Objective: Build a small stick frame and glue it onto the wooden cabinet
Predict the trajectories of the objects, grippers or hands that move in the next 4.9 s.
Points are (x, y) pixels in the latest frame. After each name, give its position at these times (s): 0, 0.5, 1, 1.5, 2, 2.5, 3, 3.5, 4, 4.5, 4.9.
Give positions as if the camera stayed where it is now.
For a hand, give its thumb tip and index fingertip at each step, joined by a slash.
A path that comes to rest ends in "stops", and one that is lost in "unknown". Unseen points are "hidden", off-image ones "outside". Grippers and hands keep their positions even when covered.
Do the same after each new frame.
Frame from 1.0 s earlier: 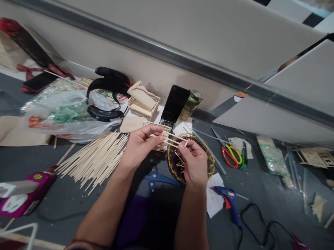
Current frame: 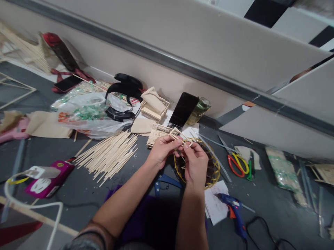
small rectangular stick frame: (181, 140) (176, 135) (175, 136) (175, 136) (174, 136) (173, 133) (173, 133) (173, 133) (165, 129) (161, 129) (166, 129)
left hand: (184, 141)/(182, 139) (180, 137)/(178, 137) (179, 138)/(177, 138) (179, 137)/(177, 138) (178, 138)/(176, 138) (178, 138)/(175, 139) (178, 137)/(176, 137) (179, 137)/(176, 137) (162, 127)/(160, 128) (157, 125)/(156, 126) (168, 131)/(167, 132)
right hand: (184, 144)/(186, 145) (179, 144)/(181, 143) (179, 145)/(180, 142) (179, 145)/(181, 144) (180, 143)/(181, 144) (179, 142)/(180, 144) (179, 142)/(179, 144) (179, 142)/(179, 144) (182, 145)/(179, 146) (170, 141)/(169, 143) (184, 139)/(185, 135)

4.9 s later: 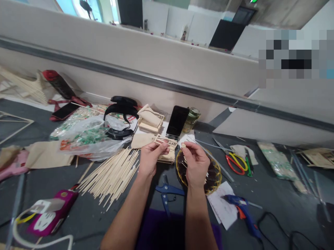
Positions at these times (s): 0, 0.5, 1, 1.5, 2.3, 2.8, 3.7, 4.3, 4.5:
small rectangular stick frame: (166, 142) (169, 143) (174, 146) (177, 148) (178, 148) (178, 148) (179, 148) (176, 151) (174, 153)
left hand: (168, 143)/(167, 144) (174, 146)/(172, 147) (176, 150)/(176, 149) (180, 152)/(179, 151) (180, 152)/(180, 152) (181, 150)/(180, 150) (182, 152)/(180, 150) stops
right hand: (184, 148)/(184, 144) (180, 151)/(179, 147) (182, 151)/(184, 150) (181, 153)/(184, 149) (181, 152)/(181, 152) (182, 153)/(183, 151) (185, 151)/(184, 150) (182, 153)/(181, 154) (181, 154)/(180, 155)

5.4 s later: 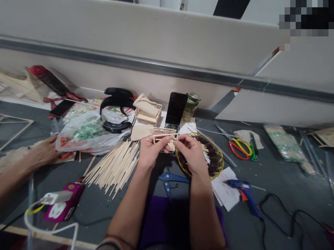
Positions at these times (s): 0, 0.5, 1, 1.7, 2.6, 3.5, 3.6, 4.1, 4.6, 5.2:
left hand: (172, 137)/(170, 136) (172, 138)/(171, 136) (174, 138)/(173, 137) (174, 138)/(173, 137) (175, 137)/(174, 137) (176, 138)/(174, 136) (176, 137)/(173, 136) (175, 137)/(173, 137) (174, 138)/(172, 137) (173, 142)/(172, 143)

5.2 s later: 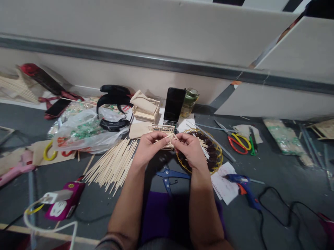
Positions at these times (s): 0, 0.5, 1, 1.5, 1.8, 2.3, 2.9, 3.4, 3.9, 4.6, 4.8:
right hand: (169, 141)/(172, 141) (169, 140)/(171, 142) (171, 139)/(173, 139) (172, 138)/(174, 138) stops

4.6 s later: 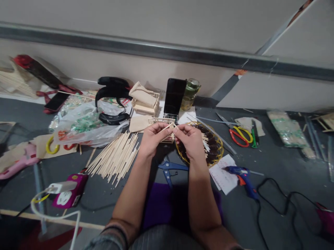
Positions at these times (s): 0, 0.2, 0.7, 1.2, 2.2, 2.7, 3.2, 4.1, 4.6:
small rectangular stick frame: (166, 129) (167, 128) (167, 129) (167, 128) (166, 128) (166, 129) (166, 129) (173, 137) (188, 142)
left hand: (173, 130)/(170, 127) (173, 130)/(169, 128) (173, 129)/(170, 127) (174, 129)/(170, 127) (173, 129)/(170, 127) (173, 129)/(169, 127) (173, 129)/(169, 128) (177, 136)/(173, 131) (162, 135)/(157, 131)
right hand: (172, 130)/(174, 130) (173, 129)/(174, 131) (172, 129)/(174, 130) (172, 130)/(174, 130) (172, 130)/(173, 130) (172, 130)/(174, 130) (171, 130)/(173, 130) (174, 136)/(175, 138) (195, 140)/(195, 139)

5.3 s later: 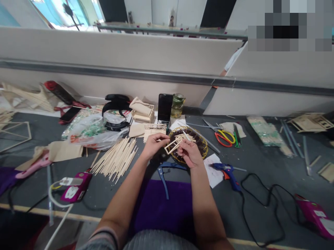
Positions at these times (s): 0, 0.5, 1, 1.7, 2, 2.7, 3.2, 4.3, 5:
small rectangular stick frame: (174, 145) (177, 148) (173, 147) (171, 147) (171, 147) (172, 148) (171, 149) (171, 148) (165, 147)
left hand: (169, 140)/(168, 139) (158, 136)/(159, 137) (169, 155)/(166, 146) (168, 151)/(166, 153) (169, 150)/(166, 153) (169, 154)/(167, 154) (168, 153)/(167, 154) (168, 152)/(165, 156) (160, 150)/(158, 152)
right hand: (179, 143)/(181, 145) (184, 145)/(186, 148) (180, 145)/(182, 148) (178, 145)/(179, 148) (178, 147)/(179, 149) (179, 146)/(180, 149) (179, 147)/(180, 150) (179, 149)/(178, 147) (200, 147)/(197, 154)

